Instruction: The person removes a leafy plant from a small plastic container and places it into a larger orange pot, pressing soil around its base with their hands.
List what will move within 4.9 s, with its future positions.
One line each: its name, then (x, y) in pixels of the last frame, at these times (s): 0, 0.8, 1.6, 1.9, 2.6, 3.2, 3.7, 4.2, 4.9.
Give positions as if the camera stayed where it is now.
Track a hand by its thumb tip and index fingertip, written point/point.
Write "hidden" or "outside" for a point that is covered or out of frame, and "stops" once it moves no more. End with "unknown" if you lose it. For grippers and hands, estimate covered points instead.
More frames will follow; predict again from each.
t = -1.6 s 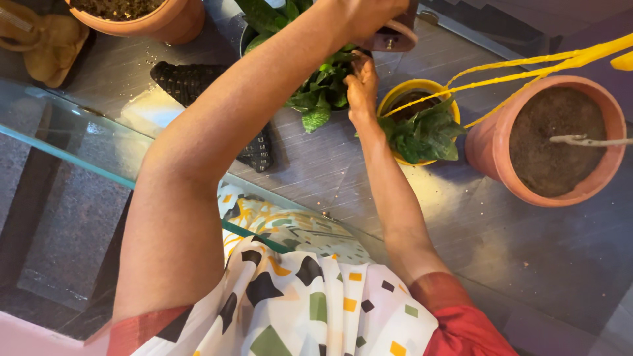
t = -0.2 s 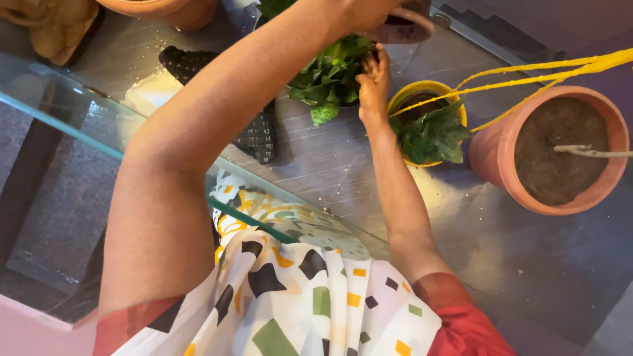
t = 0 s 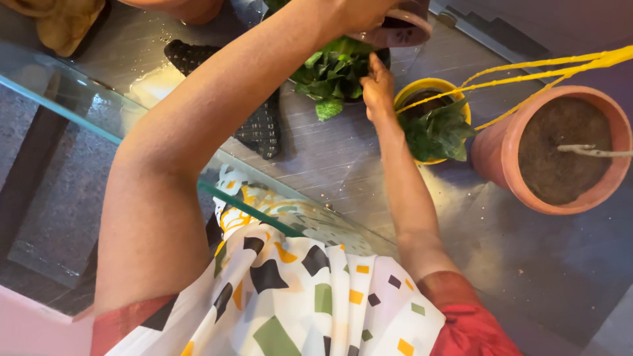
left hand: (394, 28)/(401, 13) (392, 70)/(384, 44) (383, 20)/(379, 22) (387, 48)/(386, 35) (379, 57)/(376, 40) (384, 84)/(374, 61) (380, 73)/(366, 48) unknown
right hand: (363, 80)/(373, 51) (355, 102)/(357, 85) (347, 95)/(359, 75) (358, 95)/(355, 86) (357, 96)/(356, 83) (356, 97)/(360, 79) (356, 95)/(356, 85) (347, 93)/(349, 70) (340, 98)/(333, 78)

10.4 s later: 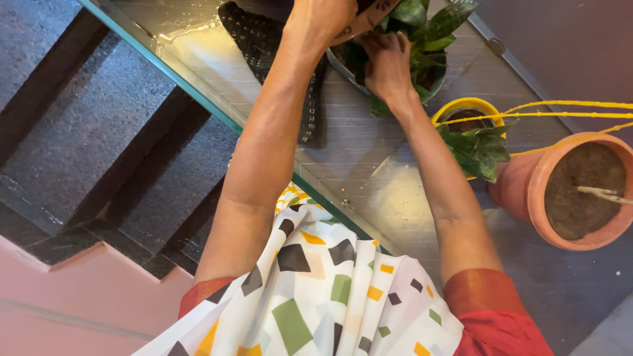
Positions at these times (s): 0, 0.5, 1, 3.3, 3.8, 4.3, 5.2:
right hand: (375, 64)/(361, 36) (360, 68)/(348, 46) (363, 66)/(363, 47) (341, 27)/(345, 3) (341, 24)/outside (344, 22)/(350, 11) (342, 33)/(346, 22)

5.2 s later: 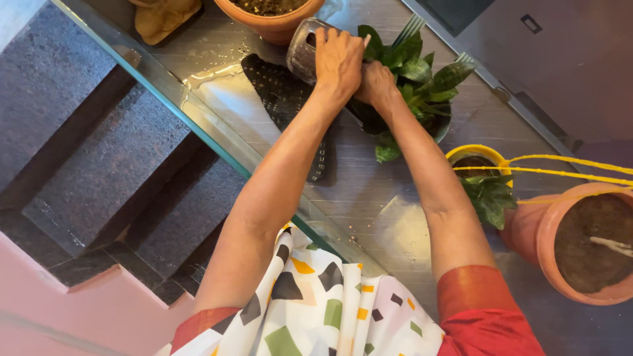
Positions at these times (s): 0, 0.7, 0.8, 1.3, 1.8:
left hand: (365, 40)/(352, 50) (360, 54)/(367, 44) (365, 59)/(375, 43) (361, 62)/(361, 54) (354, 67)/(347, 49)
right hand: (352, 83)/(357, 73) (365, 90)/(367, 82) (364, 91)/(364, 82) (379, 61)/(376, 60) (377, 53)/(372, 22)

